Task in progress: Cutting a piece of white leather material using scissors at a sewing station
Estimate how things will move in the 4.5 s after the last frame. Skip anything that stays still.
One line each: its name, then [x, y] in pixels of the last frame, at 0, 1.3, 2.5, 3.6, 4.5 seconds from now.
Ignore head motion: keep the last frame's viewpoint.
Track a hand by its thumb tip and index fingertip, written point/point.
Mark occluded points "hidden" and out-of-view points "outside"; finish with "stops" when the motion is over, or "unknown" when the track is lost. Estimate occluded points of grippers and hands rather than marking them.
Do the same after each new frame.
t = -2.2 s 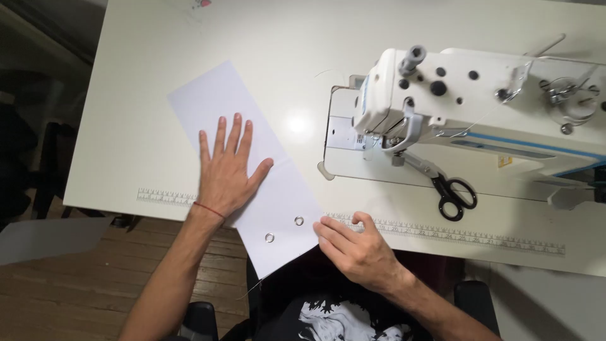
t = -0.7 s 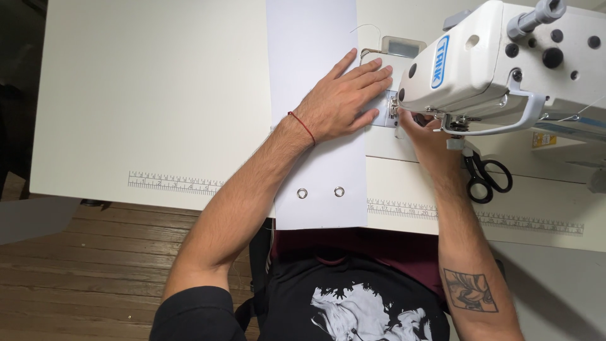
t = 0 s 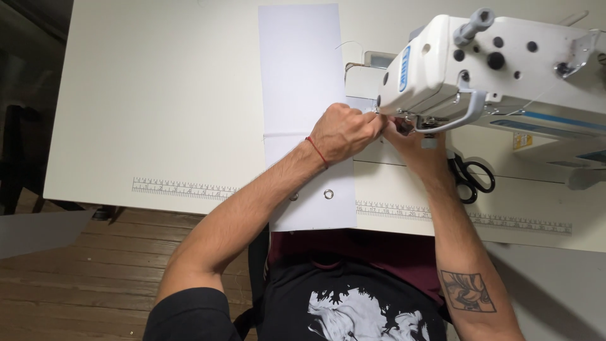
white leather strip with two eyelets: [306, 114] [306, 114] [306, 114] [306, 119] [336, 119]
left hand: [384, 125]/[375, 121] [357, 121]/[356, 112] [365, 36]/[363, 38] [340, 135]/[329, 88] [370, 140]/[365, 92]
right hand: [398, 120]/[397, 119] [390, 157]/[394, 149] [378, 176]/[385, 160] [349, 231]/[352, 225] [370, 237]/[368, 226]

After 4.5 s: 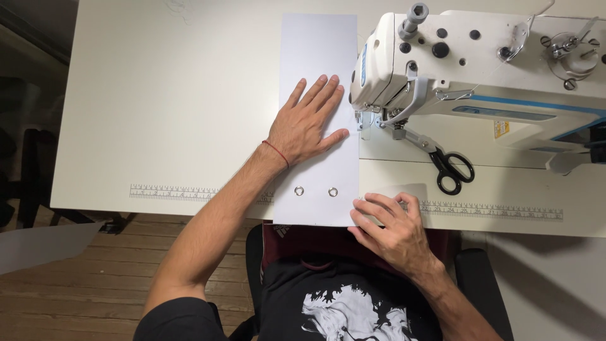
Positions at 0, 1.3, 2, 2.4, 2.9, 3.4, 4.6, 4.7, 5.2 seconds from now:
left hand: [349, 132]/[342, 88] [298, 126]/[293, 90] [328, 129]/[328, 97] [350, 129]/[352, 95] [349, 122]/[351, 86] stops
right hand: [352, 225]/[349, 214] [350, 219]/[354, 208] [350, 220]/[354, 210] [353, 218]/[351, 206] [352, 208]/[355, 200] [352, 204]/[356, 196] stops

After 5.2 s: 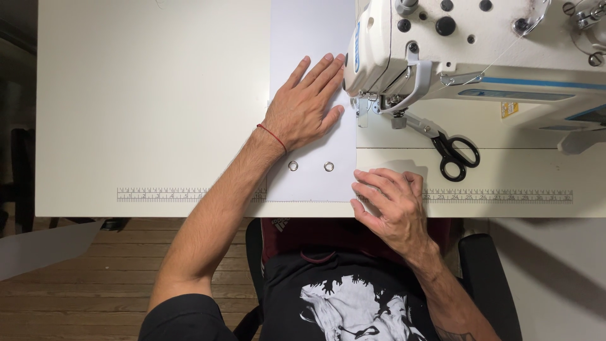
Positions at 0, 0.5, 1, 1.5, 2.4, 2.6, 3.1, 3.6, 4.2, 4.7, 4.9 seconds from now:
left hand: [341, 107]/[345, 67] [271, 68]/[281, 51] [276, 99]/[279, 72] [293, 97]/[296, 70] [339, 104]/[342, 65] [339, 105]/[341, 66] [339, 104]/[341, 65] [339, 103]/[341, 65] [338, 103]/[341, 65] [351, 146]/[350, 109] [352, 146]/[351, 108]
right hand: [354, 195]/[355, 188] [353, 197]/[352, 189] [350, 197]/[350, 188] [351, 196]/[351, 187] [360, 196]/[353, 193] [352, 203]/[353, 197] [351, 201]/[352, 198] [351, 202]/[352, 198] [350, 201]/[352, 198] [360, 188]/[359, 185] [387, 115]/[396, 118]

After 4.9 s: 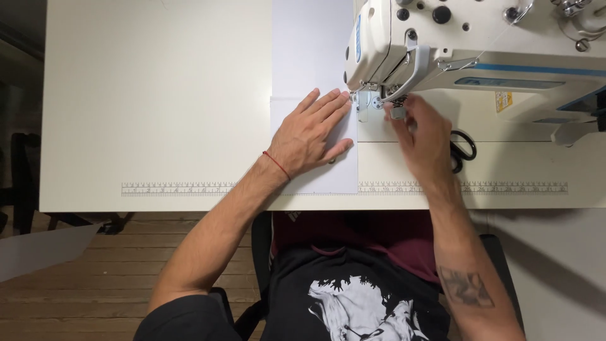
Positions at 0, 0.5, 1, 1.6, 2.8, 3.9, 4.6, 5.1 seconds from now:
white leather strip with two eyelets: [313, 84] [313, 85] [309, 87] [309, 86] [312, 84] [313, 77] [313, 65] [315, 56]
left hand: [353, 141]/[351, 104] [353, 144]/[349, 104] [349, 143]/[346, 110] [349, 143]/[346, 109] [355, 141]/[348, 109] [346, 181]/[347, 112] [347, 167]/[347, 100] [345, 158]/[348, 90]
right hand: [386, 108]/[395, 112] [445, 99]/[452, 94] [519, 142]/[554, 129] [527, 151]/[533, 136] [362, 208]/[360, 191] [357, 204]/[356, 189] [360, 190]/[355, 173] [361, 181]/[355, 163]

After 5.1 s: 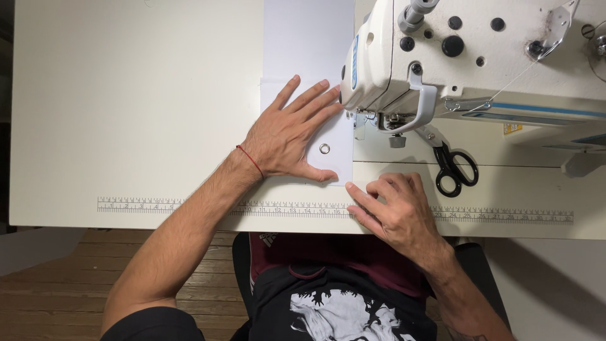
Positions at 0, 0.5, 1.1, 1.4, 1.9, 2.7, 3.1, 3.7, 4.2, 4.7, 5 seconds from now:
white leather strip with two eyelets: [308, 66] [308, 56] [308, 44] [309, 37] [312, 27] [310, 11] [311, 6] outside outside outside outside
left hand: [337, 179]/[343, 104] [338, 170]/[348, 93] [334, 158]/[346, 92] [335, 151]/[349, 85] [334, 141]/[344, 80] [331, 125]/[347, 57] [331, 119]/[345, 53] [332, 109]/[345, 41] [332, 104]/[345, 36] stops
right hand: [353, 205]/[347, 184] [354, 194]/[347, 174] [350, 185]/[350, 165] [350, 181]/[349, 158] [351, 173]/[351, 147] [528, 175]/[567, 154] [521, 176]/[576, 156] [522, 174]/[576, 154] [534, 176]/[547, 157] [537, 182]/[576, 162] [491, 186]/[498, 177]

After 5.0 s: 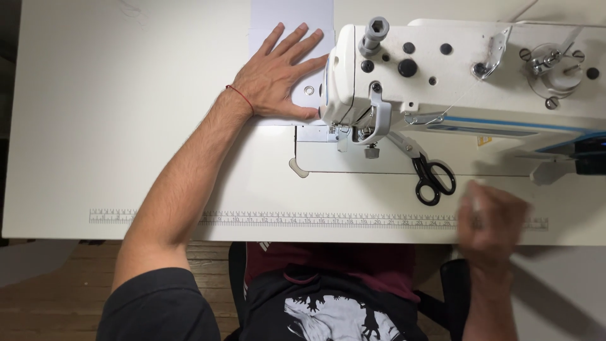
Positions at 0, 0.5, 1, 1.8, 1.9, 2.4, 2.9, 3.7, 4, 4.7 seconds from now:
white leather strip with two eyelets: [292, 21] [281, 39] [207, 131] [169, 138] stops
black-handled scissors: [420, 165] [425, 168] [440, 181] [435, 186] [437, 185] [443, 184] [443, 184] [442, 184] [440, 187] [270, 205]
left hand: [319, 117]/[331, 56] [322, 134]/[327, 70] [313, 164]/[276, 110] [216, 162]/[179, 110] [144, 147]/[99, 116] [118, 78]/[59, 27] [100, 14]/outside [200, 120]/[168, 36] [155, 62]/[144, 31] [194, 97]/[195, 89]
right hand: [469, 194]/[474, 185] [439, 197]/[448, 177] [456, 208]/[467, 176] [449, 209]/[454, 177] [451, 208]/[455, 176] [455, 208]/[458, 174] [456, 209]/[460, 175] [453, 208]/[455, 175] [453, 213]/[455, 176] [304, 227]/[267, 222]

